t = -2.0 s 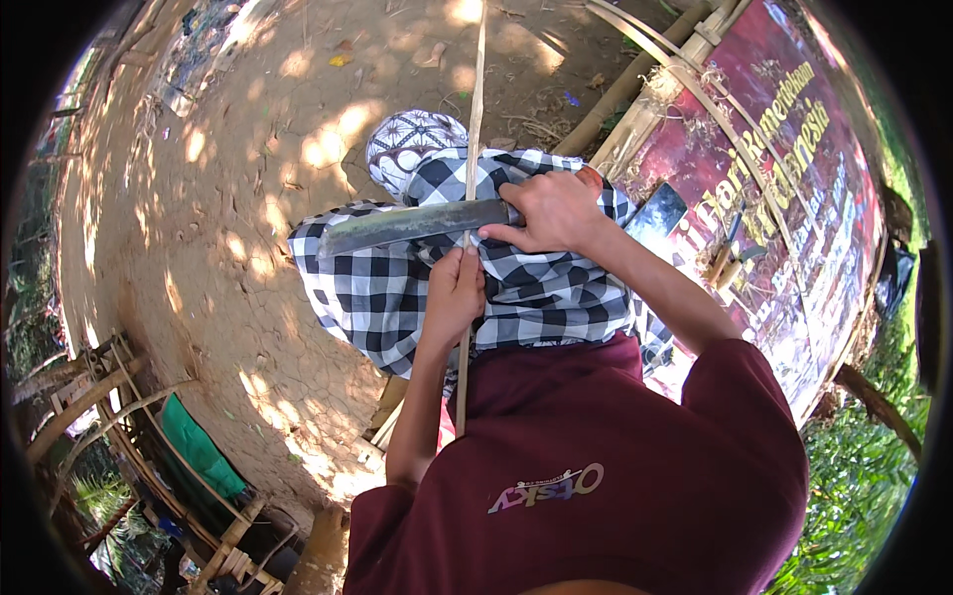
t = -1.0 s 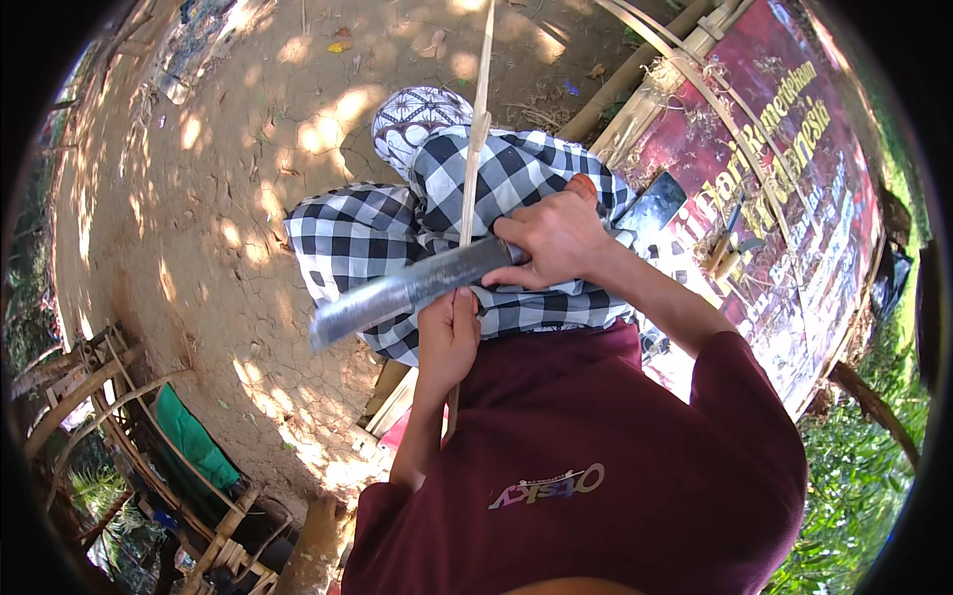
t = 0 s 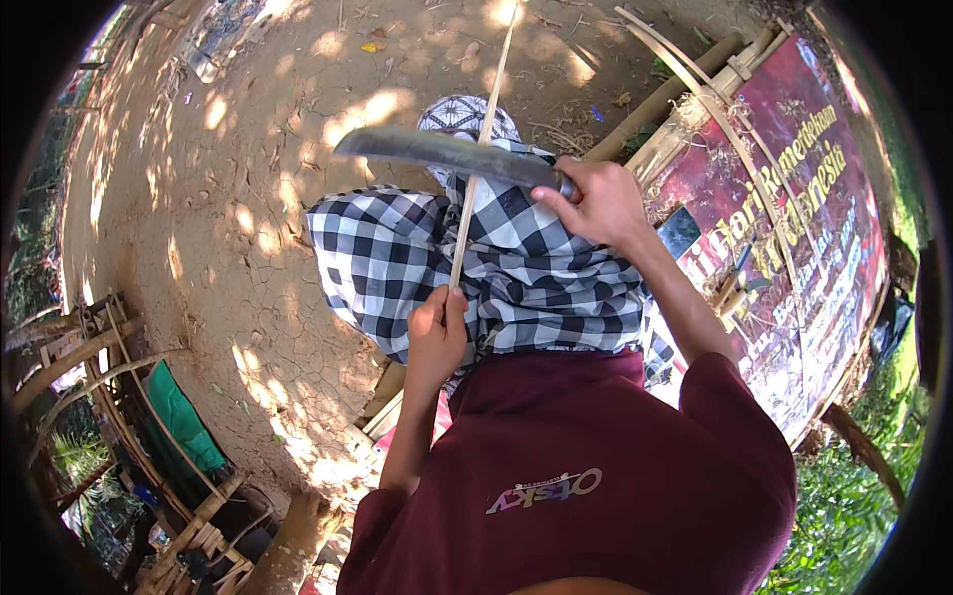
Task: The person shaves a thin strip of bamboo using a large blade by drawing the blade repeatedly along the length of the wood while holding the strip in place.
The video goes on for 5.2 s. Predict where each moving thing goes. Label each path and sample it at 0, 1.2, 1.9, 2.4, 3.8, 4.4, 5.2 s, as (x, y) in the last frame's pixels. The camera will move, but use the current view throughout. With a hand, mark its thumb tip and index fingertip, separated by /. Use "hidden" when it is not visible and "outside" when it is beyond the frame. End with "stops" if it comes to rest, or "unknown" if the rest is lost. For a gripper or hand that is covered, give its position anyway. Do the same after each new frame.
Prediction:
machete with a reddish handle: (484, 161) (473, 275) (481, 230) (479, 223) (445, 131) (445, 158) (424, 113)
thin bamboo strip: (466, 220) (509, 222) (503, 209) (512, 199) (398, 215) (244, 195) (113, 216)
left hand: (458, 289)/(462, 311) (491, 296)/(498, 325) (478, 309)/(467, 347) (481, 331)/(471, 373) (404, 314)/(407, 333) (234, 252)/(224, 243) unknown
right hand: (534, 196)/(563, 181) (515, 283)/(548, 252) (518, 249)/(554, 227) (526, 248)/(554, 220) (497, 172)/(527, 174) (495, 212)/(519, 195) (421, 198)/(421, 205)

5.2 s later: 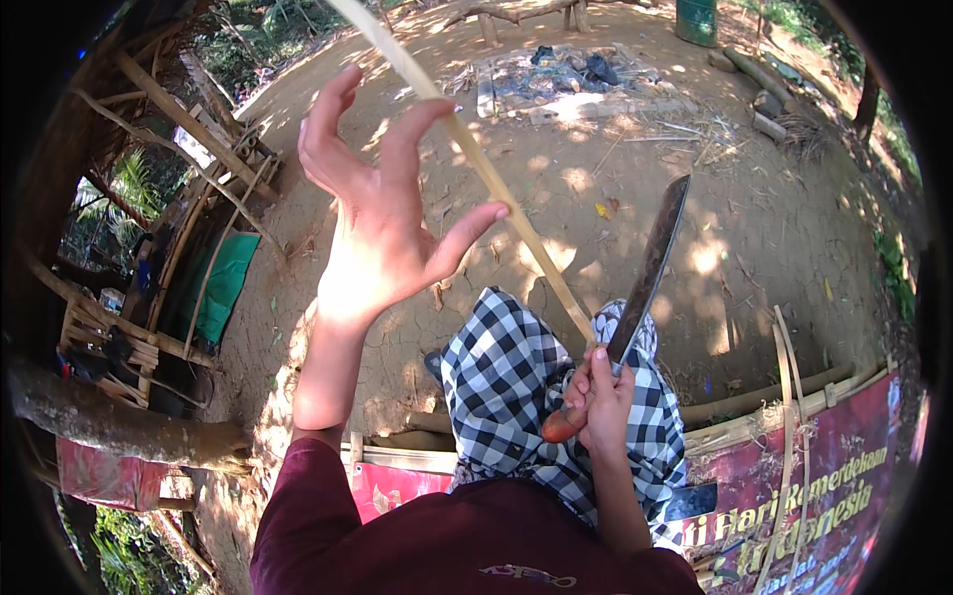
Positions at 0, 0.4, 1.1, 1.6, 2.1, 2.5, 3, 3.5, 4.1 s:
machete with a reddish handle: (637, 305) (578, 355) (651, 340) (537, 390) (590, 324) (588, 340) (573, 413) (591, 374) (610, 339)
thin bamboo strip: (484, 171) (464, 241) (536, 276) (584, 315) (611, 313) (619, 319) (645, 325) (638, 309) (648, 305)
left hand: (510, 200)/(448, 107) (498, 309)/(532, 352) (519, 314)/(531, 357) (554, 371)/(545, 412) (562, 379)/(549, 423) (565, 386)/(552, 431) (579, 403)/(560, 446) (572, 395)/(553, 437) (575, 397)/(552, 439)
right hand: (597, 348)/(591, 351) (540, 404)/(537, 407) (602, 414)/(602, 394) (576, 417)/(599, 374) (609, 389)/(651, 371) (618, 389)/(658, 370) (605, 406)/(655, 369) (627, 379)/(674, 350) (636, 364)/(682, 338)

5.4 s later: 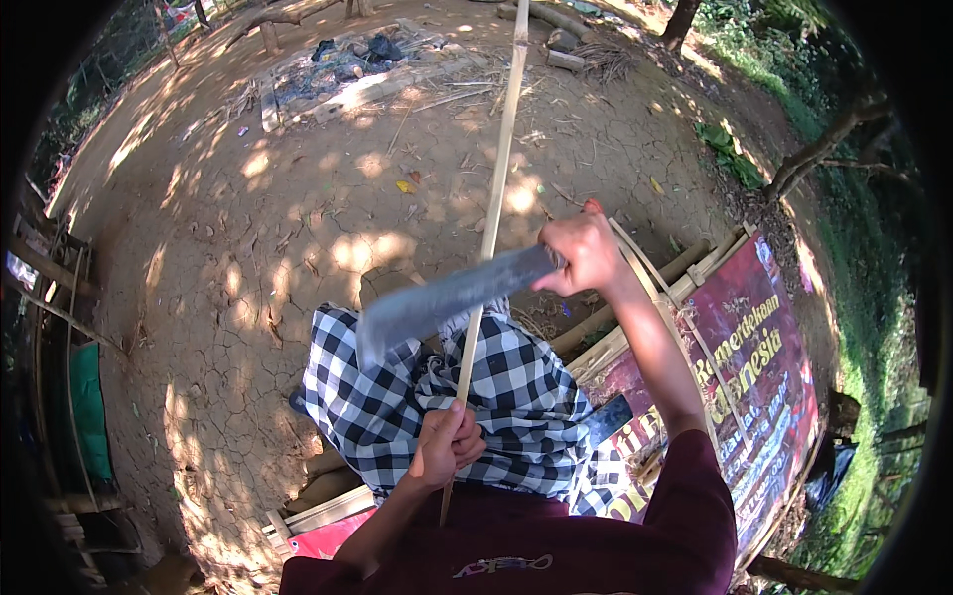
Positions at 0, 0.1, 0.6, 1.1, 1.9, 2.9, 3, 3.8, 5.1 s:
machete with a reddish handle: (488, 280) (524, 139) (523, 140) (547, 165) (613, 88) (706, 19) (702, 26) (455, 231) (524, 169)
thin bamboo strip: (488, 245) (480, 241) (520, 236) (525, 228) (595, 236) (532, 176) (528, 176) (460, 207) (471, 261)
left hand: (453, 396)/(449, 442) (446, 389)/(443, 436) (470, 394)/(464, 436) (470, 404)/(464, 447) (499, 420)/(487, 459) (424, 326)/(419, 348) (422, 325)/(417, 346) (404, 363)/(409, 401) (414, 396)/(412, 432)
right hand: (526, 271)/(560, 242) (546, 207)/(573, 211) (560, 178)/(588, 179) (588, 179)/(613, 155) (641, 127)/(666, 123) (653, 40)/(657, 64) (646, 46)/(650, 71) (506, 243)/(547, 203) (560, 218)/(579, 225)

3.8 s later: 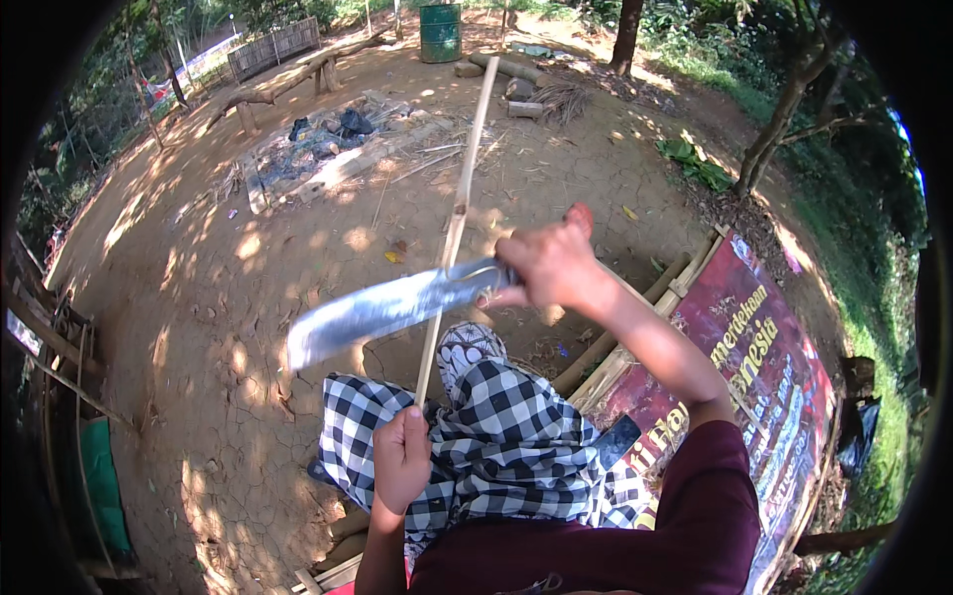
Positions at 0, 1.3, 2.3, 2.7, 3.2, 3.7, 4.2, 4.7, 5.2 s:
machete with a reddish handle: (444, 289) (496, 226) (559, 240) (489, 305) (469, 438) (466, 435) (466, 440) (465, 443) (584, 323)
thin bamboo strip: (445, 268) (463, 313) (470, 338) (486, 354) (493, 395) (490, 406) (490, 408) (482, 415) (457, 449)
left hand: (415, 406)/(423, 441) (428, 439)/(430, 471) (428, 452)/(425, 475) (435, 459)/(445, 477) (467, 451)/(471, 473) (472, 446)/(476, 464) (476, 443)/(479, 459) (459, 480)/(462, 497) (392, 561)/(395, 581)
right hand: (487, 292)/(518, 252) (534, 263)/(553, 266) (567, 278)/(567, 307) (507, 360)/(513, 373) (502, 456)/(530, 442) (496, 453)/(522, 438) (493, 456)/(518, 441) (493, 456)/(520, 440) (585, 360)/(594, 378)

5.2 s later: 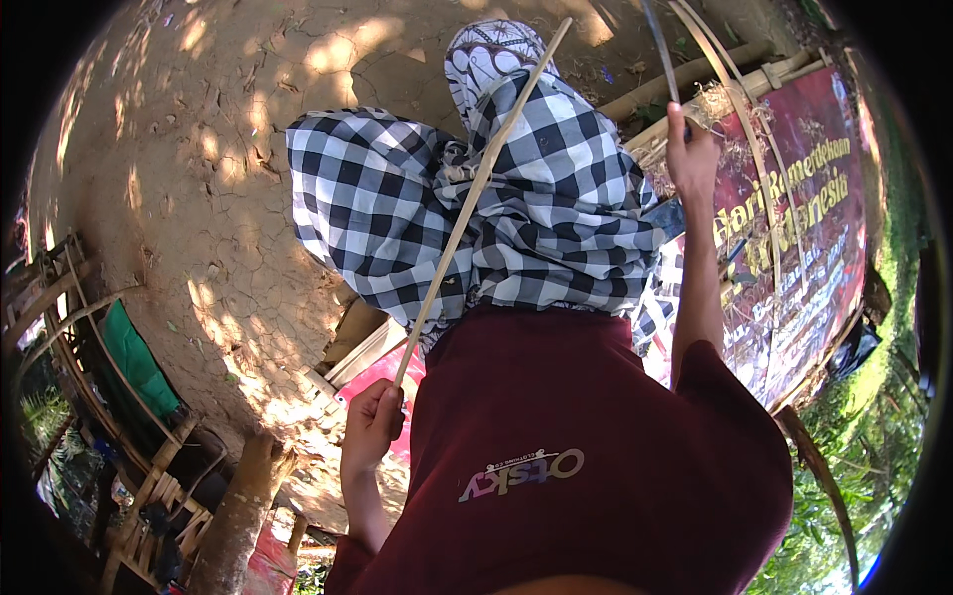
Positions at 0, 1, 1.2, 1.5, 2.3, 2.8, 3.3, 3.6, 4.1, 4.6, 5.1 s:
machete with a reddish handle: (664, 57) (605, 15) (466, 192) (572, 42) (577, 86) (552, 121) (571, 108) (622, 95) (462, 205) (461, 219) (470, 208)
thin bamboo strip: (469, 205) (505, 120) (514, 126) (509, 128) (453, 111) (476, 118) (461, 120) (467, 132) (506, 143) stops
left hand: (396, 381)/(402, 405) (434, 280)/(436, 313) (453, 248)/(453, 285) (440, 265)/(442, 298) (413, 227)/(422, 270) (441, 217)/(453, 242) (433, 220)/(442, 223) (436, 230)/(442, 230) (474, 224)/(485, 241) (470, 239)/(483, 240) (467, 255)/(480, 253)
right hand: (662, 105)/(664, 130) (637, 89)/(648, 102) (516, 208)/(563, 169) (602, 90)/(624, 98) (592, 135)/(599, 154) (565, 168)/(586, 167) (584, 166)/(601, 171) (617, 161)/(619, 180) (515, 254)/(546, 228) (513, 248)/(552, 214) (519, 225)/(556, 192)

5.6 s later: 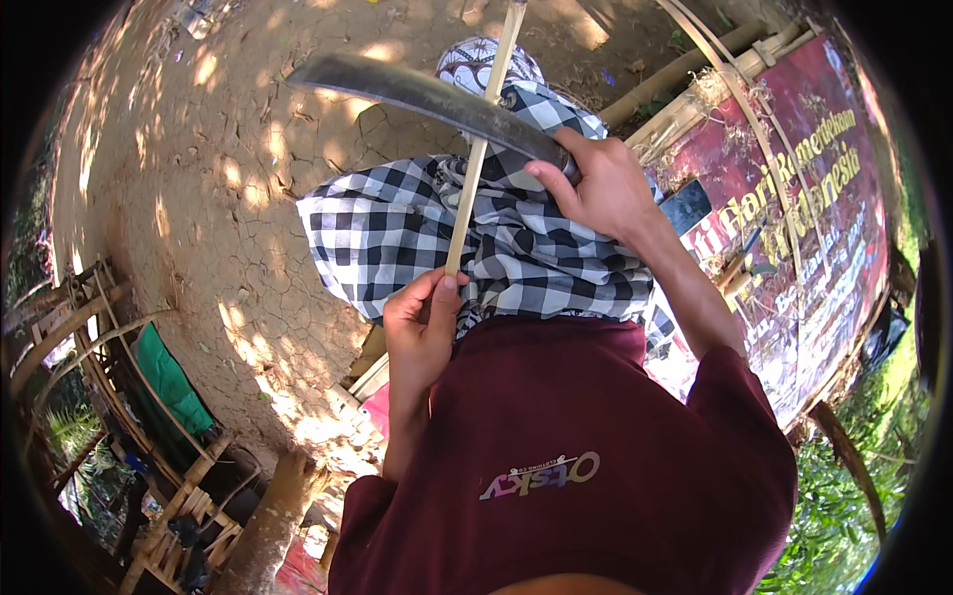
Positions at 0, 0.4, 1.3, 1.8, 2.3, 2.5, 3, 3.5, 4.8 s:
machete with a reddish handle: (484, 119) (507, 62) (461, 217) (444, 264) (447, 190) (432, 235) (432, 263) (439, 182) (472, 195)
thin bamboo strip: (475, 167) (486, 156) (469, 146) (475, 153) (471, 146) (479, 139) (460, 148) (460, 136) (480, 123)
left hand: (452, 278)/(468, 276) (454, 285)/(471, 285) (453, 259)/(468, 280) (461, 268)/(471, 283) (452, 277)/(461, 290) (454, 278)/(462, 289) (441, 276)/(450, 298) (439, 286)/(445, 308) (433, 310)/(438, 343)
right hand: (515, 193)/(557, 170) (527, 142)/(564, 135) (504, 249)/(552, 209) (489, 274)/(532, 232) (493, 212)/(540, 183) (482, 252)/(526, 212) (476, 255)/(518, 211) (498, 172)/(537, 140) (520, 162)/(551, 122)

